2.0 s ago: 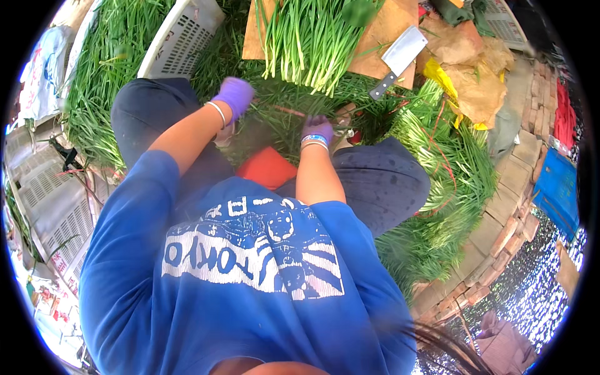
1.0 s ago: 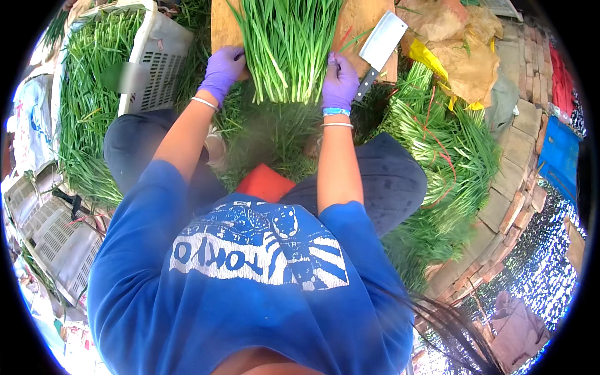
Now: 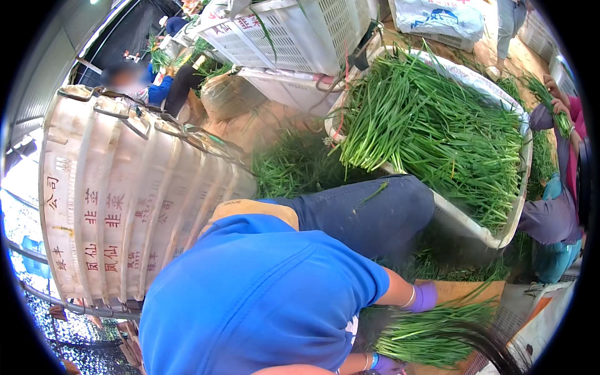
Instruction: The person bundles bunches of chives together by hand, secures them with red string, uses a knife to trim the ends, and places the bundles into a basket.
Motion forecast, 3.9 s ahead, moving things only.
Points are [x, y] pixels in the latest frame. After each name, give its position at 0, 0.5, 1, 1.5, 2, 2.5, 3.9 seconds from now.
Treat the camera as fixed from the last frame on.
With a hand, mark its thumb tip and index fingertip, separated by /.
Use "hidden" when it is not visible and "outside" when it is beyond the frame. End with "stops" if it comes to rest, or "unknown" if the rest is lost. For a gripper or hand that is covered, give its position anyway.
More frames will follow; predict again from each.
bundle of green chives: [429, 336] [429, 336] [429, 336] [446, 339] [451, 329] [456, 327] [450, 327]
piece of red string: [410, 359] [408, 359] [422, 357] [431, 313] [429, 302] [431, 307] [438, 303]
left hand: [443, 313]/[442, 312] [428, 297]/[428, 295] [427, 291]/[425, 285] [425, 314]/[426, 310] [427, 302]/[431, 302] [429, 306]/[432, 304] [436, 300]/[436, 299]
right hand: [425, 350]/[427, 351] [399, 364]/[402, 364] [412, 354]/[414, 351] [424, 323]/[426, 324] [426, 313]/[425, 314] [428, 320]/[423, 323] [432, 313]/[429, 316]

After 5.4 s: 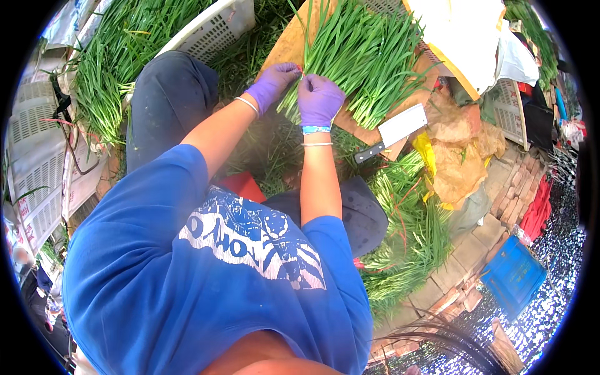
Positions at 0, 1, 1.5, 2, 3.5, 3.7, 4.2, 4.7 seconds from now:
bundle of green chives: [336, 54] [341, 50] [334, 44] [320, 42] [347, 45] [326, 60] [336, 59] [323, 39]
piece of red string: [300, 71] [301, 65] [301, 62] [307, 66] [310, 59] [296, 75] [298, 80] [295, 63]
left hand: [301, 74]/[303, 71] [303, 67]/[306, 69] [291, 48]/[297, 50] [288, 59]/[278, 56] [311, 52]/[305, 27] [291, 56]/[281, 29] [301, 90]/[290, 50] [290, 72]/[292, 63]
right hand: [307, 80]/[310, 84] [311, 77]/[318, 76] [297, 67]/[343, 73] [333, 76]/[325, 74] [333, 63]/[320, 62] [324, 90]/[325, 89] [311, 88]/[297, 107] [360, 129]/[361, 128]

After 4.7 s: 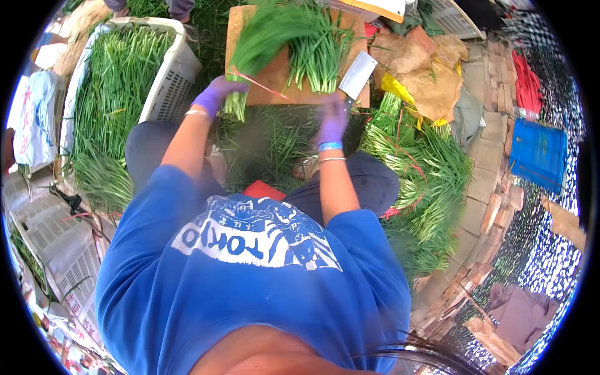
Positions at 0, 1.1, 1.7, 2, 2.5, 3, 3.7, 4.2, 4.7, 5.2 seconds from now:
bundle of green chives: [258, 49] [210, 60] [228, 49] [224, 50] [215, 77] [233, 94] [236, 92] [226, 97] [223, 98] [221, 95]
piece of red string: [248, 79] hidden [214, 45] [214, 46] [213, 47] [289, 71] [286, 69] [286, 62] hidden hidden
cleaver with black handle: [355, 81] [329, 73] [378, 94] [371, 92] [345, 68] [302, 81] [298, 86] [292, 79] [283, 78] [290, 71]
left hand: [248, 87]/[246, 80] [210, 85]/[189, 88] [231, 57]/[217, 55] [225, 56]/[215, 55] [238, 84]/[202, 64] [279, 101]/[277, 70] [268, 84]/[261, 82] [283, 91]/[277, 86] [276, 101]/[264, 56] [269, 92]/[263, 79]
right hand: [328, 102]/[329, 101] [325, 96]/[319, 99] [376, 130]/[367, 131] [371, 129]/[361, 135] [345, 99]/[335, 101] [301, 101]/[305, 101] [291, 99]/[294, 101] [286, 99]/[287, 101] [280, 99]/[284, 99] [296, 97]/[300, 98]

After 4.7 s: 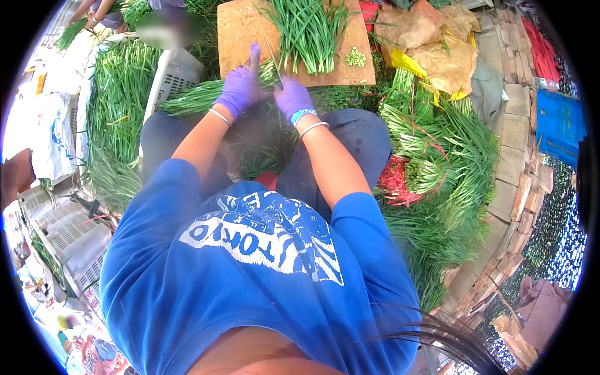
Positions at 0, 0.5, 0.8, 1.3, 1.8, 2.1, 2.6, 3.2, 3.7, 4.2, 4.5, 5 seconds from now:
bundle of green chives: [217, 93] [220, 91] [221, 94] [221, 95] [214, 92] [211, 94] [228, 84] [222, 89] [222, 90] [226, 89] [228, 93] [227, 95]
piece of red string: hidden hidden hidden hidden hidden hidden hidden [238, 81] [241, 83] [246, 83] [248, 83] [291, 80]
cleaver with black handle: [275, 64] [275, 54] [274, 65] [270, 58] [276, 72] [270, 55] [363, 44] [345, 49] stops
left hand: [274, 88]/[252, 46] [268, 81]/[260, 69] [265, 82]/[261, 71] [271, 84]/[263, 73] [269, 88]/[260, 76] [263, 86]/[257, 71] [253, 98]/[244, 49] [246, 100]/[237, 55] [243, 107]/[236, 65] [247, 105]/[241, 67] [249, 105]/[241, 67] [258, 103]/[257, 82]
right hand: [276, 85]/[282, 85] [290, 80]/[295, 80] [289, 95]/[294, 98] [287, 87]/[291, 90] [282, 104]/[283, 107] [275, 84]/[277, 85] [358, 66]/[366, 52] [296, 67]/[293, 63] [261, 85]/[268, 88] [274, 88]/[273, 88] [332, 85]/[335, 86] [263, 96]/[276, 84]

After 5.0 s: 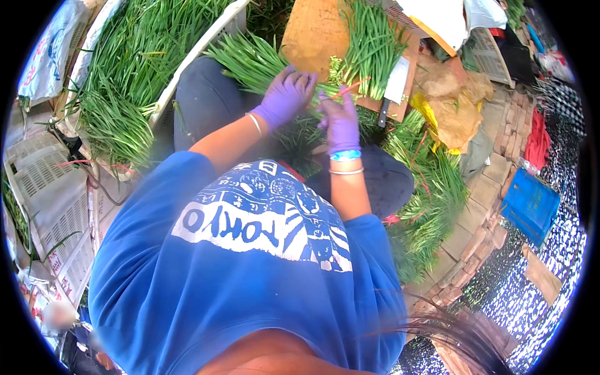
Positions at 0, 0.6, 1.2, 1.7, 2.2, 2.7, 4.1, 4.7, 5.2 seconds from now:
bundle of green chives: [277, 75] [271, 121] [282, 100] [287, 114] [372, 121] [332, 107] [309, 116] [312, 120] [320, 111]
piece of red string: [345, 91] [345, 104] [345, 121] [330, 137] [327, 160] [302, 159] [281, 155] [280, 161] [282, 161]
left hand: [304, 96]/[313, 77] [292, 143]/[302, 130] [310, 112]/[332, 97] [311, 125]/[336, 121] [302, 115]/[293, 69] [314, 103]/[314, 86] [285, 88]/[295, 82] [301, 123]/[301, 91] [306, 124]/[304, 91]
right hand: [326, 99]/[334, 90] [519, 234]/[509, 233] [346, 166]/[382, 135] [377, 151]/[368, 143] [368, 133]/[382, 116] [369, 128]/[374, 116] [333, 136]/[339, 125] [335, 139]/[351, 125] [309, 148]/[331, 127]

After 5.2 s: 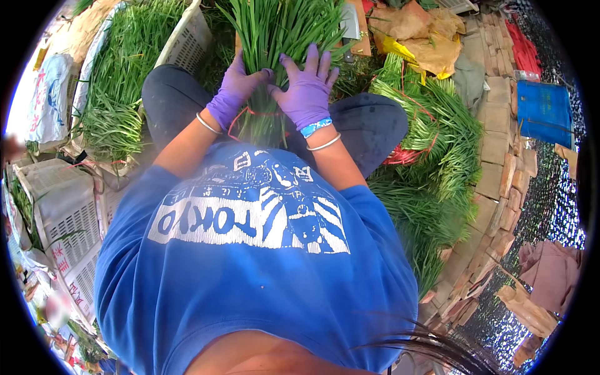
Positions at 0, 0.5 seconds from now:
right hand: [274, 89]/[285, 62] [278, 89]/[280, 83]

